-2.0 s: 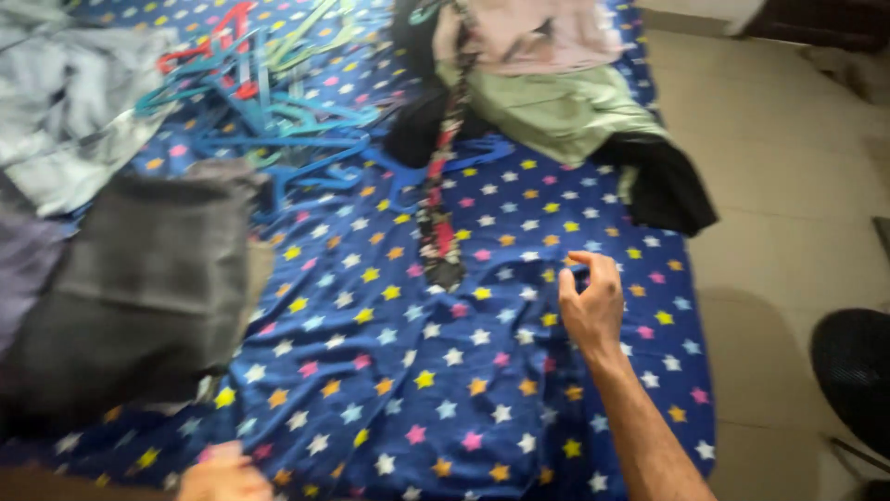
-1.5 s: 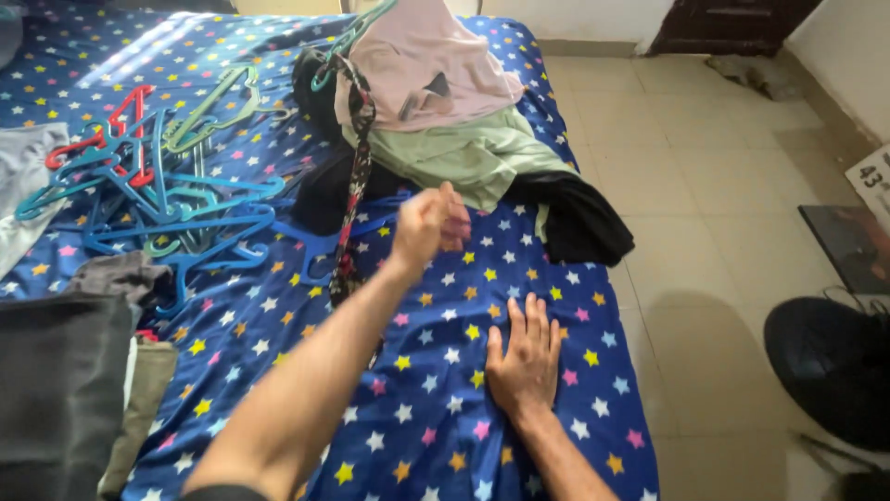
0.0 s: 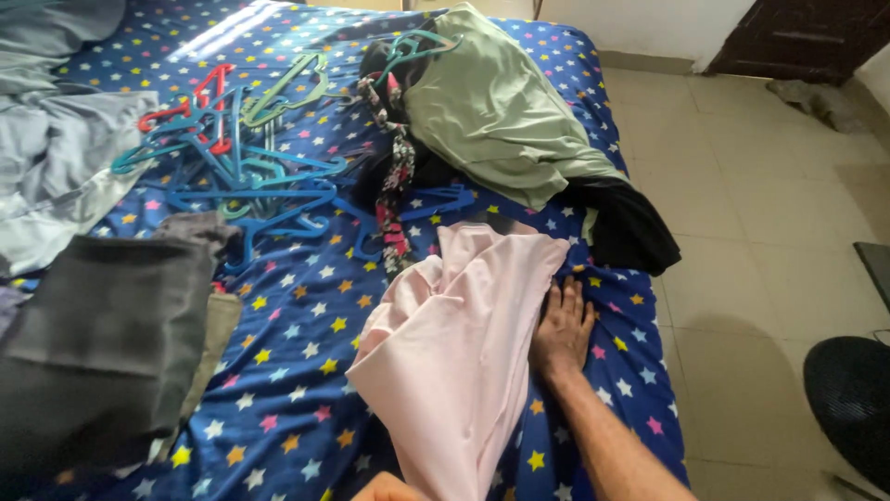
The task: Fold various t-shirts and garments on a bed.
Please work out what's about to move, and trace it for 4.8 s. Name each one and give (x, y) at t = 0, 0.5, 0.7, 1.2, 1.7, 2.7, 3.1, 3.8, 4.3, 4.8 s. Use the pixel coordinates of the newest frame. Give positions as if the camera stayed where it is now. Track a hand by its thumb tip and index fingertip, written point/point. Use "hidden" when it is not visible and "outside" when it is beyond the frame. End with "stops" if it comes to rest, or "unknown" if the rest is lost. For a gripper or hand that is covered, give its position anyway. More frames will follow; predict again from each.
pink t-shirt with black spots and face print: (460, 307) (435, 394) (437, 393) (391, 430) (405, 429) (396, 487) (450, 455) (541, 461) outside (441, 402)
right hand: (542, 314)/(557, 280) (541, 309)/(529, 311) (508, 315)/(513, 315) (378, 437)/(380, 431) (470, 416)/(495, 425) (440, 430)/(467, 372) (426, 369)/(396, 365) (398, 370)/(384, 368) (377, 422)/(365, 412) (583, 327)/(543, 331)

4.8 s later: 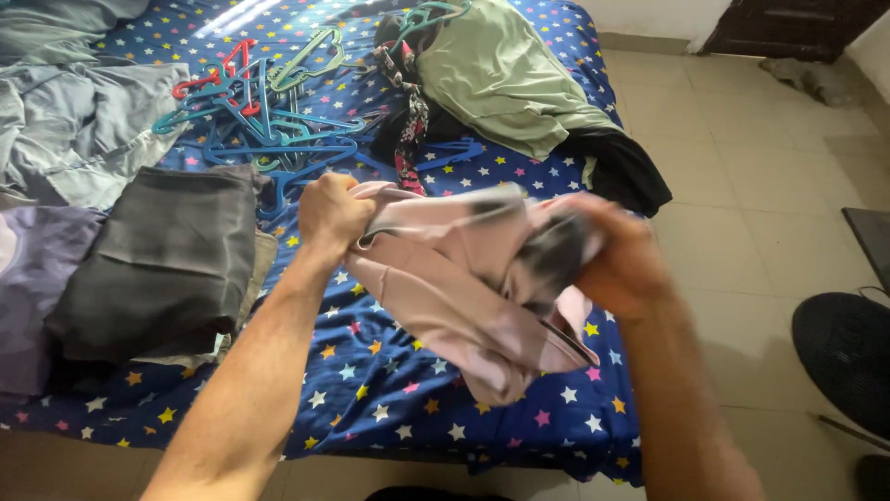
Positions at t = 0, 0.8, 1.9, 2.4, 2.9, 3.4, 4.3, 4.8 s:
pink t-shirt with black spots and face print: (473, 285) (574, 174) (474, 247) (491, 297) (463, 226) (461, 224) (494, 233) (553, 231)
left hand: (367, 198)/(362, 190) (521, 252)/(498, 223) (394, 136)/(410, 126) (506, 269)/(497, 255) (402, 140)/(448, 154) (416, 190)/(444, 156) (332, 233)/(386, 125) (473, 329)/(477, 293)
right hand: (587, 203)/(556, 210) (581, 94)/(600, 64) (505, 269)/(532, 276) (494, 218)/(496, 212) (479, 254)/(481, 239) (499, 270)/(489, 265) (574, 243)/(569, 235) (804, 116)/(782, 105)

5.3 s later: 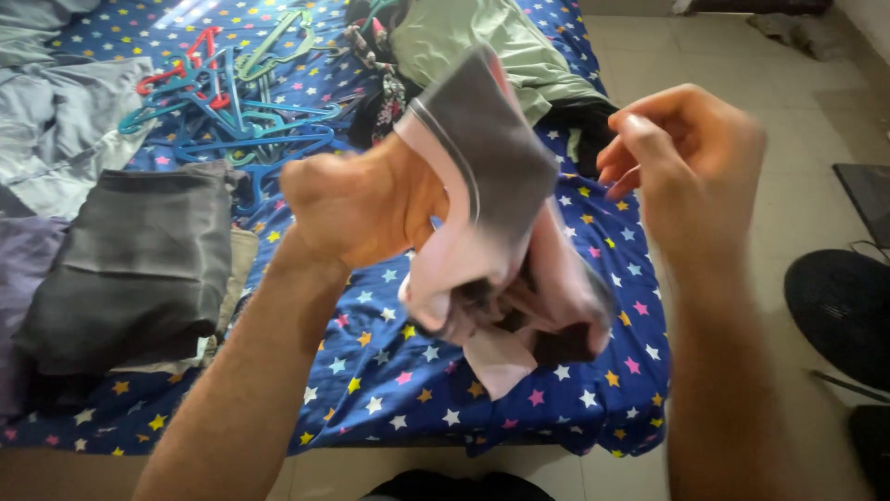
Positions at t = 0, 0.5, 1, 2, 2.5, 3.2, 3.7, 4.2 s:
pink t-shirt with black spots and face print: (494, 237) (542, 197) (535, 190) (498, 271) outside (499, 348) (495, 341) (492, 342)
left hand: (335, 162)/(482, 141) (495, 234)/(509, 107) (494, 258)/(492, 90) (268, 126)/(243, 100) (256, 431)/(264, 409) (391, 251)/(369, 226) (320, 352)/(307, 404) (203, 331)/(228, 323)
right hand: (626, 138)/(613, 154) (488, 268)/(474, 260) (481, 252)/(467, 233) (816, 295)/(778, 279) unknown

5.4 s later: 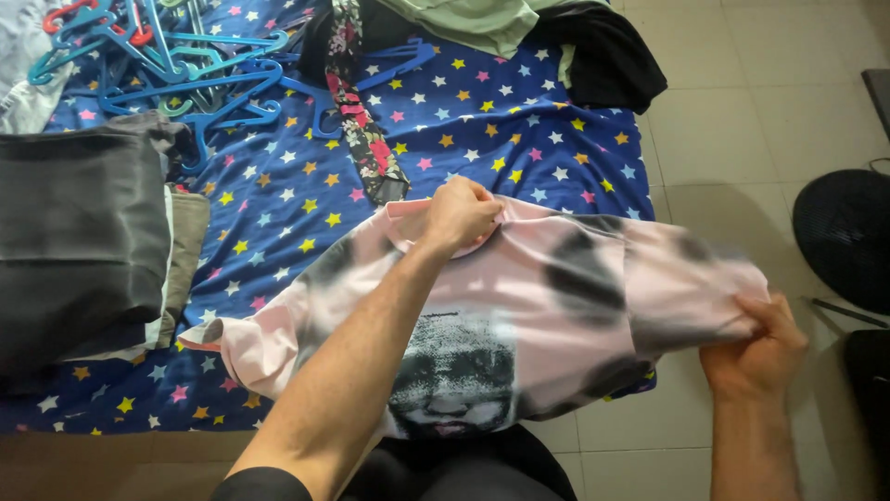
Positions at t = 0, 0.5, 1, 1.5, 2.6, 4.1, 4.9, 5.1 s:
pink t-shirt with black spots and face print: (480, 320) (481, 321) (480, 312) (477, 310) (444, 300) (460, 262) (469, 264) (471, 265)
left hand: (501, 201)/(494, 215) (513, 203)/(524, 179) (519, 198)/(501, 212) (509, 188)/(510, 182) (275, 211)/(274, 210) (274, 230)/(266, 224) (257, 247)/(232, 244) (247, 239)/(219, 245)
right hand: (741, 305)/(743, 288) (752, 277)/(748, 261) (743, 285)/(730, 288) (725, 297)/(724, 309) (597, 174)/(603, 176) (584, 367)/(601, 395) (663, 373)/(654, 385) (692, 328)/(683, 351)

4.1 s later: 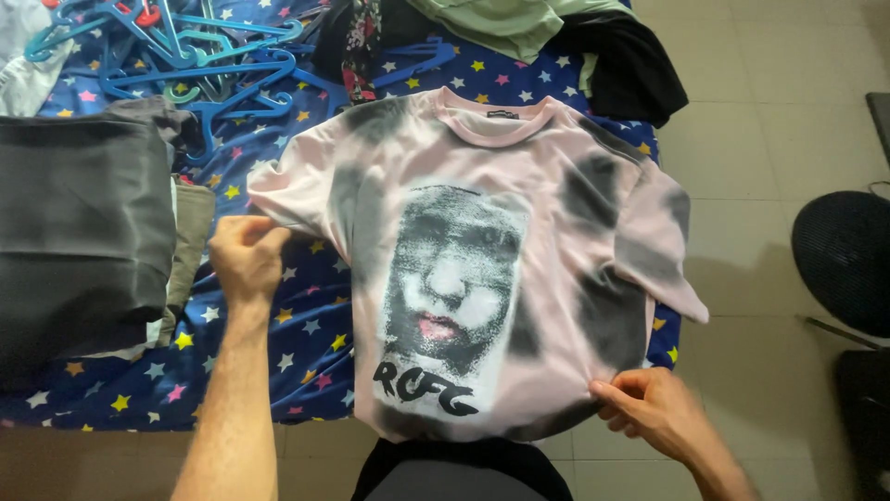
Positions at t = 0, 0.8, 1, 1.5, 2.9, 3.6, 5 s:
pink t-shirt with black spots and face print: (473, 271) (482, 273) (482, 273) (476, 268) (481, 269) (472, 262) (496, 265)
left hand: (282, 230)/(273, 223) (263, 247)/(237, 243) (253, 238)/(223, 242) (246, 188)/(269, 188) (565, 109)/(547, 120) (550, 101)/(545, 96) (334, 342)/(348, 338)
right hand: (593, 383)/(607, 411) (667, 390)/(658, 402) (701, 348)/(690, 370) (683, 226)/(665, 236) (725, 223)/(728, 207) (729, 190)/(738, 179) (720, 354)/(705, 366)

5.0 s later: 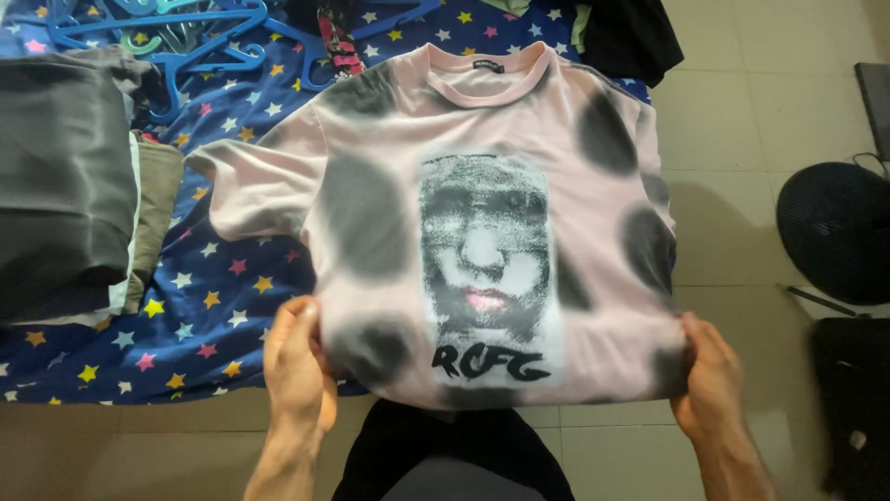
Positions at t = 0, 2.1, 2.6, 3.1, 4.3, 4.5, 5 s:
pink t-shirt with black spots and face print: (480, 230) (433, 215) (439, 226) (437, 228) (474, 240) (470, 232) (482, 235)
right hand: (696, 318)/(682, 330) (577, 383)/(572, 369) (630, 372)/(626, 370) (629, 171)/(626, 177) (402, 60)/(412, 71) (405, 38)/(417, 47) (413, 54)/(429, 66)

